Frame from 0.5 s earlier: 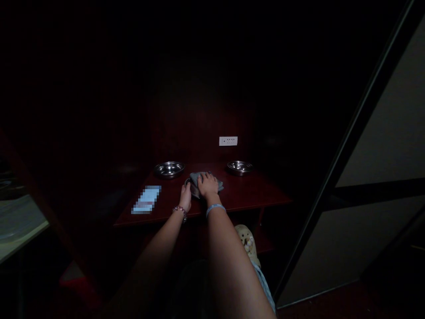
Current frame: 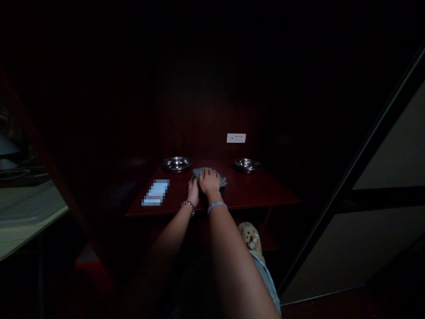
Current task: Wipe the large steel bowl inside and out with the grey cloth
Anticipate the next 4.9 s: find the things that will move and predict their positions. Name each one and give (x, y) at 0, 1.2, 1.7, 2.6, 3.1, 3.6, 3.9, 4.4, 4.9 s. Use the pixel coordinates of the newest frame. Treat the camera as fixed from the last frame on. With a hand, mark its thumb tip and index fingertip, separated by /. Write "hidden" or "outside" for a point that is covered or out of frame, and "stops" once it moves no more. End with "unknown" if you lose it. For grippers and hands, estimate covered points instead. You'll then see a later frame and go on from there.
right hand: (201, 172)/(205, 168) (201, 176)/(201, 169) (212, 174)/(212, 171) (209, 174)/(210, 171) (207, 174)/(208, 171) (207, 174)/(209, 170) (207, 175)/(208, 170) (209, 179)/(205, 174) (211, 193)/(206, 172)

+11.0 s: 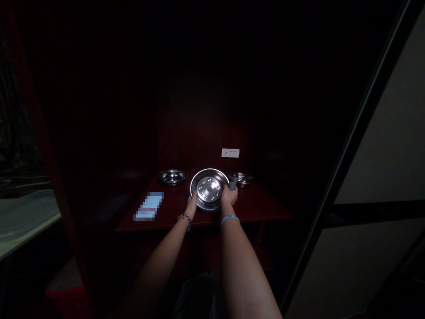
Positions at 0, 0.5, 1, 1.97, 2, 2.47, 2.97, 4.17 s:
grey cloth: (233, 183) (242, 187) (218, 179) (208, 188) (208, 188) (204, 189) (215, 199) (208, 189)
right hand: (226, 186)/(229, 184) (237, 188)/(237, 187) (216, 186)/(220, 176) (206, 197)/(206, 184) (206, 198)/(205, 184) (202, 200)/(196, 188) (207, 199)/(206, 200) (206, 196)/(196, 192)

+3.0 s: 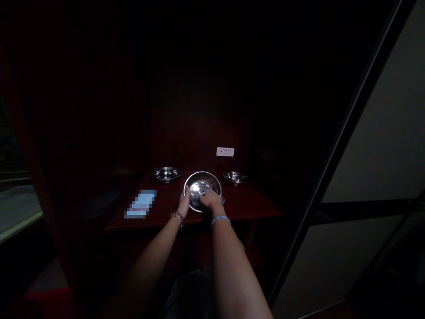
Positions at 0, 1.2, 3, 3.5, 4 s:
grey cloth: (209, 197) (202, 187) (204, 186) (197, 193) (213, 196)
right hand: (201, 197)/(200, 197) (200, 193)/(190, 189) (204, 192)/(201, 183) (197, 196)/(192, 195) (207, 195)/(207, 196)

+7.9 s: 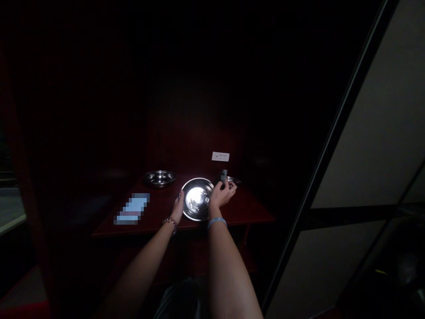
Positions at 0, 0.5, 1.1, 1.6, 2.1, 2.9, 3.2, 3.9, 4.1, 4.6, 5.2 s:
grey cloth: (224, 179) (201, 184) (199, 191) (189, 201) (206, 192) (193, 191) (194, 191) (199, 191) stops
right hand: (219, 183)/(222, 176) (203, 191)/(202, 178) (198, 195)/(200, 188) (191, 203)/(186, 203) (202, 197)/(201, 192) (191, 201)/(189, 184) (190, 202)/(193, 185) (194, 201)/(198, 190) stops

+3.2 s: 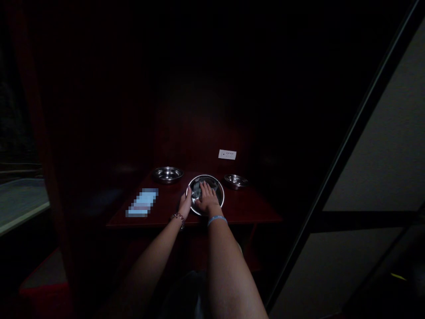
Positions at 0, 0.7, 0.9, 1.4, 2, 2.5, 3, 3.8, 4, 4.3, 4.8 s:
grey cloth: (201, 189) (206, 189) (206, 189) (204, 189) (205, 189) (206, 189) (204, 188) (200, 191) (208, 186) (210, 186) (207, 193)
right hand: (197, 200)/(200, 182) (201, 198)/(205, 188) (201, 198)/(206, 188) (201, 200)/(205, 187) (202, 200)/(205, 188) (206, 198)/(205, 188) (206, 197)/(205, 187) (198, 194)/(196, 190) (214, 183)/(210, 182) (215, 181)/(212, 180) (213, 192)/(215, 186)

